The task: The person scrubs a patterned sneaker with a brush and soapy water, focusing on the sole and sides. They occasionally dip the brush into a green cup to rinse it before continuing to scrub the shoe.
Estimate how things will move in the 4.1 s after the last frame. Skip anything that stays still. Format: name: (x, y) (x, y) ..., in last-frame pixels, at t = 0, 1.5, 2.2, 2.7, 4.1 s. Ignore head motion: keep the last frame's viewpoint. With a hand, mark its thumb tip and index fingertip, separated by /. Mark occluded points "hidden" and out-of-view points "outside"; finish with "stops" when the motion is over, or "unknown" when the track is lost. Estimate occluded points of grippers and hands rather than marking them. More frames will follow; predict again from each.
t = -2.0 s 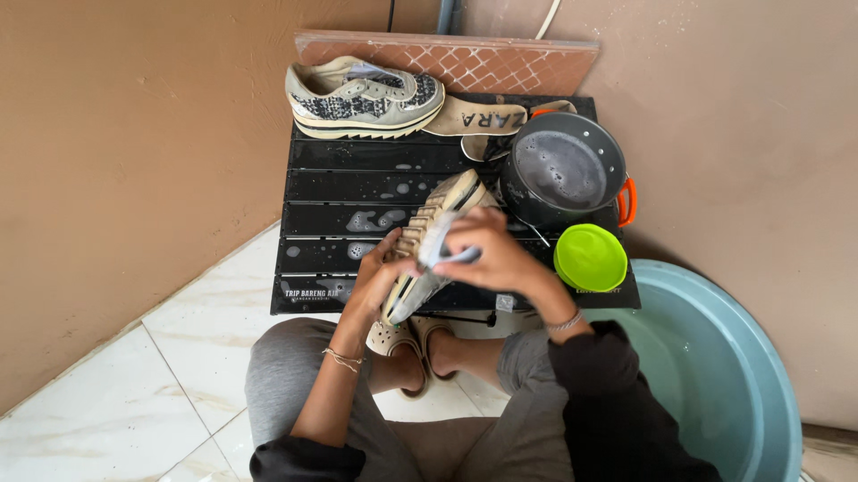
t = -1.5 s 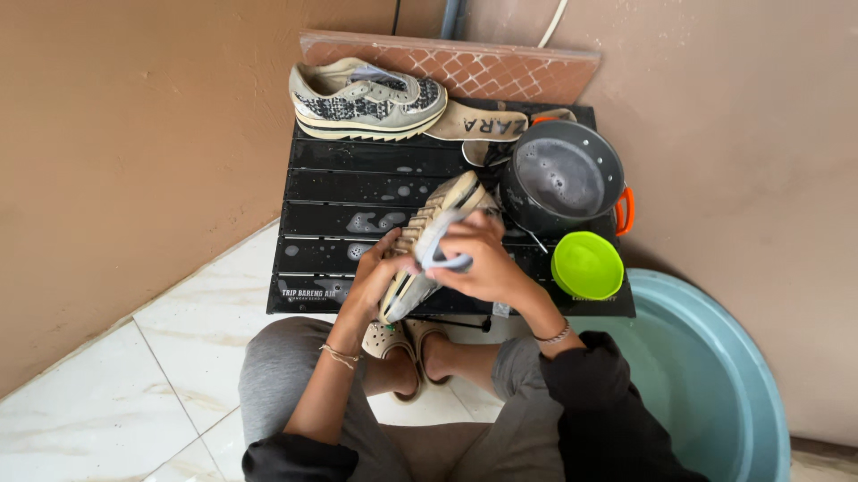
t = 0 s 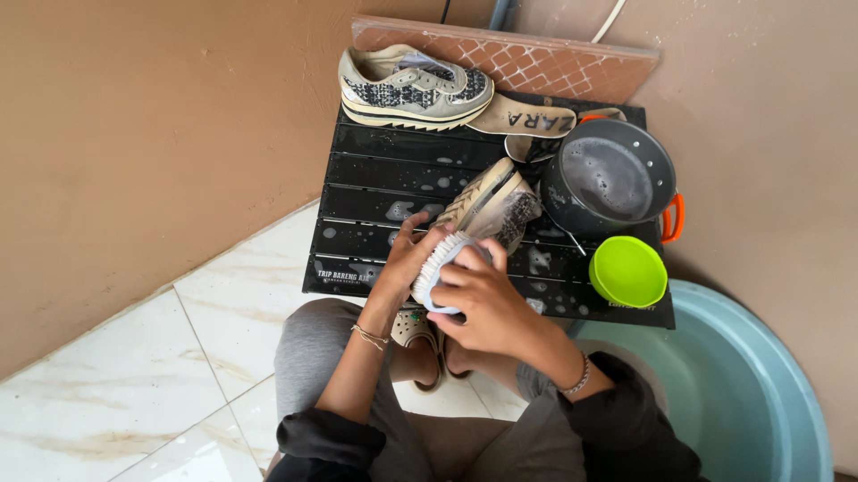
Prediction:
patterned beige sneaker: (476, 225) (459, 216) (441, 192) (486, 199) (464, 198)
pale blue scrub brush: (446, 269) (502, 231) (499, 226) (473, 258) (490, 244)
left hand: (456, 225)/(430, 218) (464, 294)/(407, 217) (423, 224)/(396, 225) (466, 267)/(431, 208) (473, 260)/(458, 207)
right hand: (432, 314)/(442, 308) (500, 217)/(513, 233) (496, 220)/(507, 229) (443, 276)/(459, 281) (477, 236)/(498, 254)

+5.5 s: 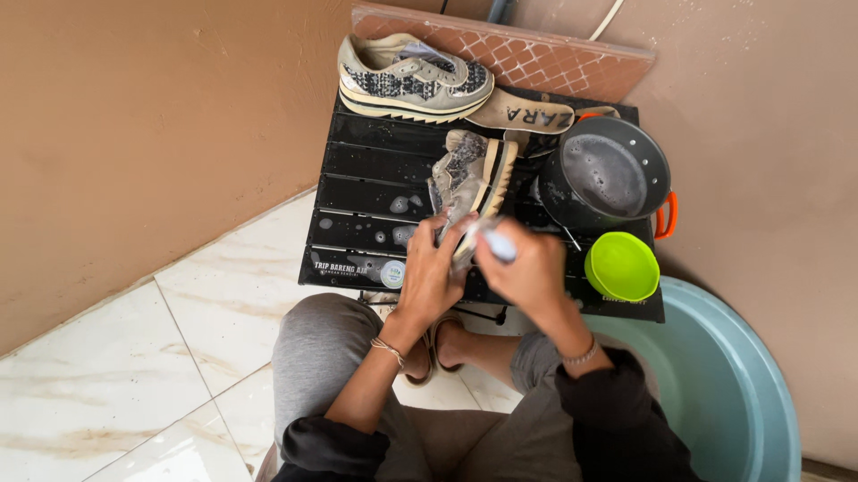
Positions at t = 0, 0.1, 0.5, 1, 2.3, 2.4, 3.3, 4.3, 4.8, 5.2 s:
patterned beige sneaker: (472, 190) (473, 191) (472, 190) (485, 195) (471, 189) (471, 190) (479, 202) stops
pale blue scrub brush: (496, 242) (503, 224) (490, 244) (510, 233) (482, 243) (496, 224) (522, 206) (489, 247) (479, 266) (490, 255)
left hand: (464, 269)/(471, 217) (468, 271)/(474, 218) (454, 271)/(454, 213) (456, 270)/(480, 225) (447, 274)/(452, 210) (450, 271)/(454, 208) (450, 274)/(458, 221) (453, 232)/(435, 199) (461, 243)/(441, 206) (458, 233)/(441, 203)
right hand: (475, 235)/(495, 249) (480, 215)/(500, 231) (474, 240)/(500, 256) (499, 231)/(525, 242) (462, 254)/(487, 260) (480, 218)/(509, 235) (501, 228)/(513, 232) (466, 259)/(486, 268) (471, 268)/(489, 284) (479, 246)/(489, 263)

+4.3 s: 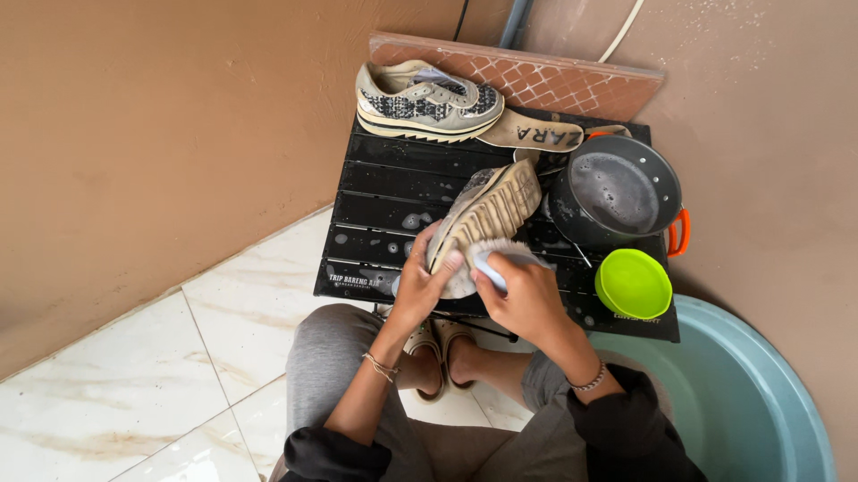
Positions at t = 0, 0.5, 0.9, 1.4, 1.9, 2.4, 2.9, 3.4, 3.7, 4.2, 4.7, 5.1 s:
patterned beige sneaker: (483, 218) (487, 229) (487, 222) (488, 222) (485, 227) (482, 227) (486, 221) (487, 218) (482, 222) (484, 227) (505, 224) (501, 224)
pale blue scrub brush: (496, 262) (486, 281) (496, 270) (486, 263) (491, 291) (493, 300) (490, 267) (489, 254) (489, 275) (539, 225) (605, 198) (579, 186)
left hand: (461, 247)/(445, 216) (468, 258)/(450, 223) (465, 249)/(449, 220) (460, 250)/(446, 224) (458, 249)/(445, 224) (454, 242)/(440, 218) (461, 249)/(445, 225) (464, 252)/(446, 229) (456, 244)/(438, 224) (465, 252)/(446, 228) (496, 278)/(474, 241) (495, 271)/(470, 231)
right hand: (474, 274)/(493, 283) (478, 283)/(496, 298) (486, 262)/(495, 278) (477, 253)/(488, 274) (485, 268)/(496, 283) (482, 275)/(495, 286) (481, 247)/(490, 265) (483, 241)/(491, 264) (476, 255)/(496, 278) (547, 209)/(549, 213) (595, 195)/(598, 207) (573, 179)/(585, 189)

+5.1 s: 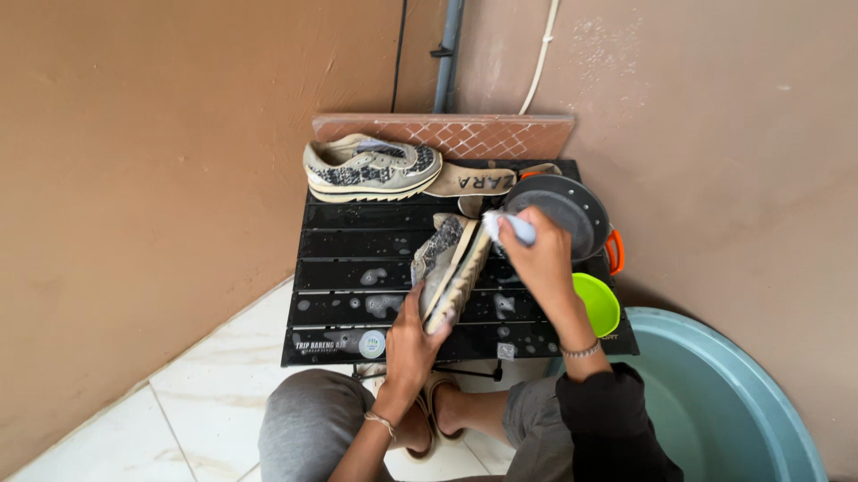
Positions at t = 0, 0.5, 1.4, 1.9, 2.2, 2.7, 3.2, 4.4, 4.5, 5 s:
patterned beige sneaker: (449, 270) (438, 263) (433, 274) (443, 274) (438, 276) (434, 277) (435, 281) (438, 281) (443, 276) (442, 272)
pale blue scrub brush: (508, 228) (431, 296) (458, 324) (463, 297) (444, 302) (466, 338) (457, 323) (451, 319) (470, 335) (470, 289)
left hand: (451, 316)/(422, 281) (424, 302)/(407, 282) (418, 302)/(398, 279) (445, 325)/(418, 291) (425, 311)/(404, 286) (418, 310)/(402, 289) (411, 317)/(400, 289) (418, 318)/(404, 292) (427, 326)/(408, 292) (446, 308)/(407, 280)
right hand: (501, 222)/(514, 230) (421, 298)/(438, 305) (442, 310)/(462, 320) (457, 276)/(468, 295) (438, 290)/(452, 307) (446, 327)/(464, 334) (443, 313)/(466, 322) (437, 297)/(456, 317) (445, 309)/(466, 324) (472, 269)/(476, 286)

